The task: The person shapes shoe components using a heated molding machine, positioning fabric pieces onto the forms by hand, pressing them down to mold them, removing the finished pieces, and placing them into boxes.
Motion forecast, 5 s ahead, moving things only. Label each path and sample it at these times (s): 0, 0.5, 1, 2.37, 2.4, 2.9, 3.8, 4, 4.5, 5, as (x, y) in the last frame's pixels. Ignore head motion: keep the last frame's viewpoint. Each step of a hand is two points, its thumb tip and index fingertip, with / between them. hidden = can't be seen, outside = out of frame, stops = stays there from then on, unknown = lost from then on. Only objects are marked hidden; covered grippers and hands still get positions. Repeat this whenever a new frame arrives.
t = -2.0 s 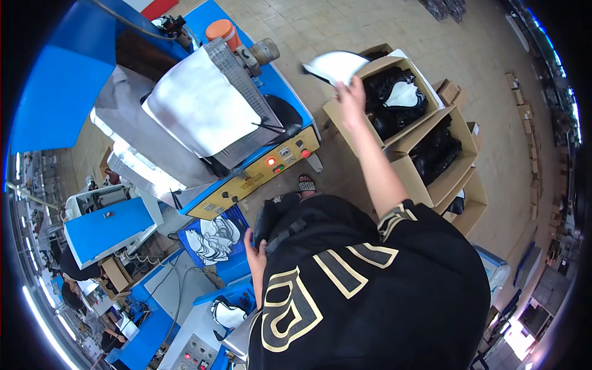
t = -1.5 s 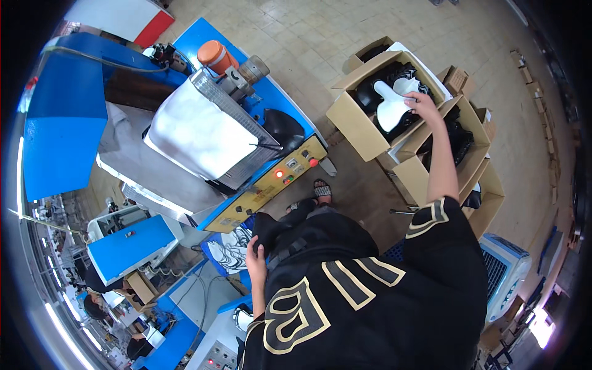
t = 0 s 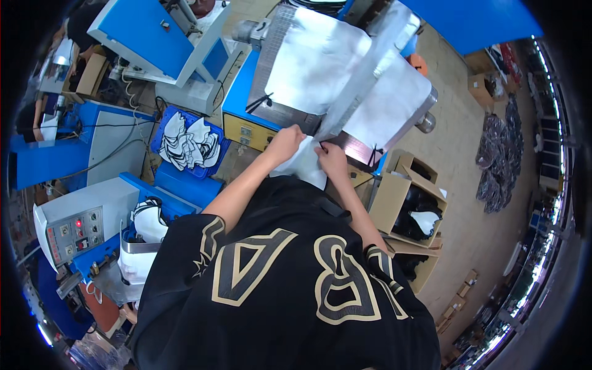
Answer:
black shoe upper piece with white lining: (303, 164) (336, 95) (353, 74) (355, 56) stops
left hand: (304, 135)/(299, 135) (350, 67)/(345, 64) (351, 70)/(366, 57) (343, 68)/(356, 45) (342, 68)/(354, 46) (338, 67)/(353, 54) (341, 68)/(354, 51) (345, 69)/(353, 53) (344, 68)/(358, 48) (371, 30)/(366, 33)
right hand: (318, 148)/(321, 148) (369, 90)/(371, 83) (371, 88)/(379, 68) (364, 80)/(369, 47) (364, 80)/(369, 47) (360, 77)/(364, 45) (366, 75)/(370, 46) (366, 75)/(369, 45) (363, 68)/(370, 45) (381, 45)/(378, 50)

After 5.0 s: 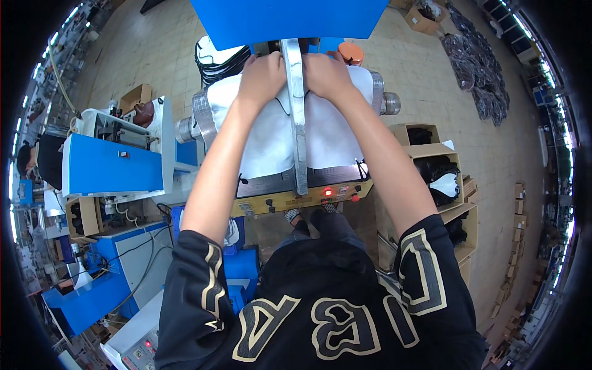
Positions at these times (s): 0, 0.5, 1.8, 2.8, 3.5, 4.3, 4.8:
left hand: (283, 61)/(282, 64) (283, 73)/(276, 83) (277, 87)/(274, 73) (279, 232)/(276, 236) (337, 256)/(341, 253) (329, 240)/(332, 244) (296, 219)/(301, 218)
right hand: (302, 68)/(303, 72) (307, 71)/(311, 77) (311, 79)/(312, 69) (368, 216)/(365, 217) (360, 163)/(368, 156) (361, 167)/(372, 156) (376, 165)/(374, 163)

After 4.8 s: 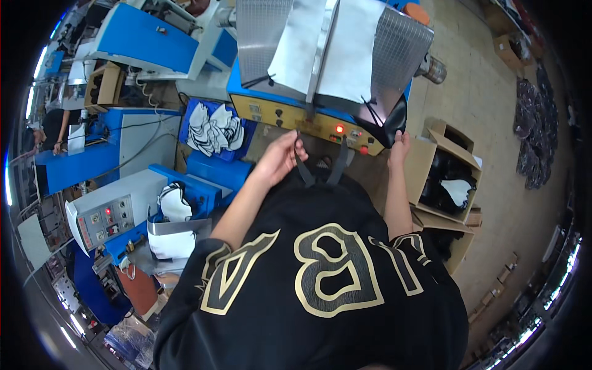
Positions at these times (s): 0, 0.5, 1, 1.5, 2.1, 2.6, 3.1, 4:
black shoe upper piece with white lining: (396, 118) (400, 147) (379, 172) (367, 194) (352, 200) (342, 209) (373, 221) (375, 215)
left hand: (293, 133)/(299, 134) (330, 201)/(328, 191) (347, 195)/(343, 190) (339, 187)/(334, 183) (321, 203)/(318, 193) (327, 193)/(336, 180) (299, 165)/(302, 151) (328, 220)/(326, 210)
right hand: (398, 131)/(397, 129) (413, 164)/(415, 158) (394, 177)/(393, 175) (371, 187)/(354, 176) (353, 195)/(351, 192) (339, 208)/(344, 210) (371, 205)/(366, 205) (390, 210)/(385, 211)

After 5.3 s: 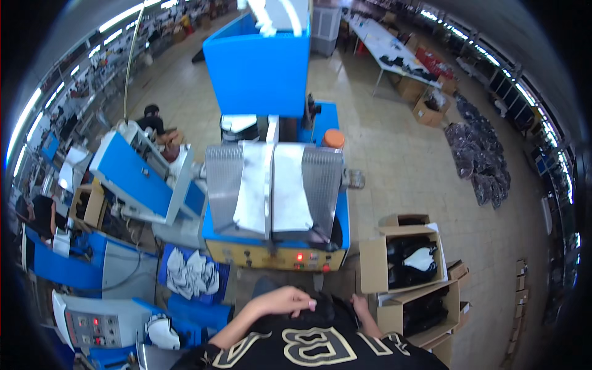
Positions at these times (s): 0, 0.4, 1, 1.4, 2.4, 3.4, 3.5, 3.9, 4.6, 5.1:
black shoe upper piece with white lining: hidden hidden hidden hidden (417, 261) (415, 253) (423, 259) (413, 248) stops
black shoe upper piece with white lining: (346, 310) (328, 286) (277, 244) (275, 267) (284, 279) (281, 284) (284, 279) (292, 270) (274, 259) (268, 205)
left hand: (314, 303)/(311, 311) (303, 290)/(300, 275) (273, 258)/(273, 255) (271, 281)/(268, 272) (276, 283)/(273, 276) (276, 288)/(274, 279) (278, 283)/(276, 274) (292, 286)/(305, 274) (262, 248)/(260, 249) (260, 192)/(260, 191)
right hand: (354, 294)/(350, 301) (340, 265)/(337, 276) (314, 190)/(314, 192) (277, 151)/(283, 146) (416, 267)/(418, 263) (419, 269)/(427, 263) (418, 272)/(428, 264) (321, 261)/(314, 266) (284, 244)/(288, 244) (287, 193)/(291, 189)

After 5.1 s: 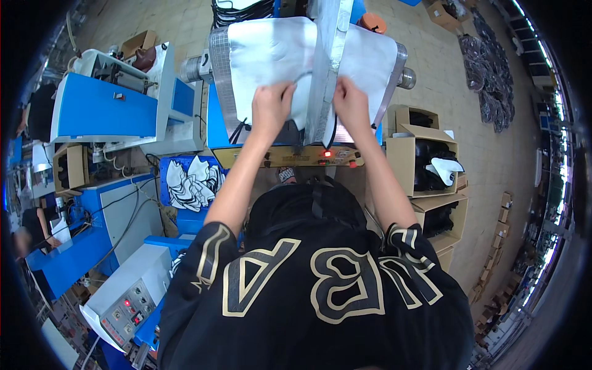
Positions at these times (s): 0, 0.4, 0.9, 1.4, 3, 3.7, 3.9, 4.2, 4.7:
black shoe upper piece with white lining: (305, 104) (315, 66) (312, 51) (313, 45) (308, 44) stops
left hand: (294, 87)/(292, 86) (298, 54)/(309, 37) (309, 67)/(306, 23) (309, 67)/(300, 25) (300, 65)/(302, 45) (301, 62)/(303, 41) (306, 44)/(306, 28) (308, 25)/(299, 30) (305, 21)/(296, 29)
right hand: (330, 88)/(335, 83) (340, 52)/(339, 38) (328, 69)/(323, 35) (330, 70)/(328, 31) (329, 63)/(317, 27) (329, 59)/(318, 27) (326, 46)/(321, 26) (328, 30)/(331, 34) (333, 25)/(334, 31)

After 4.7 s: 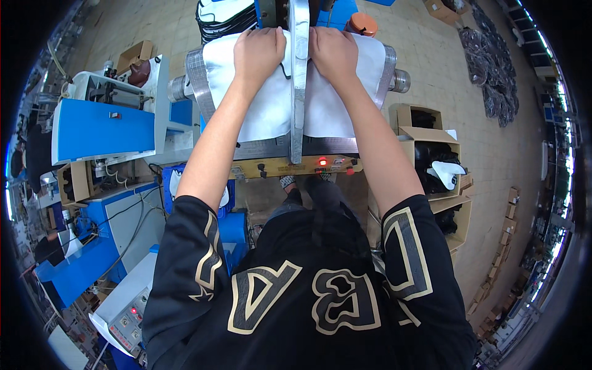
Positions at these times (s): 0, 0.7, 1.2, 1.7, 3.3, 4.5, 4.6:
left hand: (282, 31)/(275, 40) (283, 36)/(280, 34) (277, 83)/(280, 63) (268, 196)/(270, 197) (475, 343)/(457, 320) unknown
right hand: (312, 31)/(315, 38) (315, 32)/(317, 35) (322, 67)/(325, 48) (374, 204)/(371, 209) outside outside outside

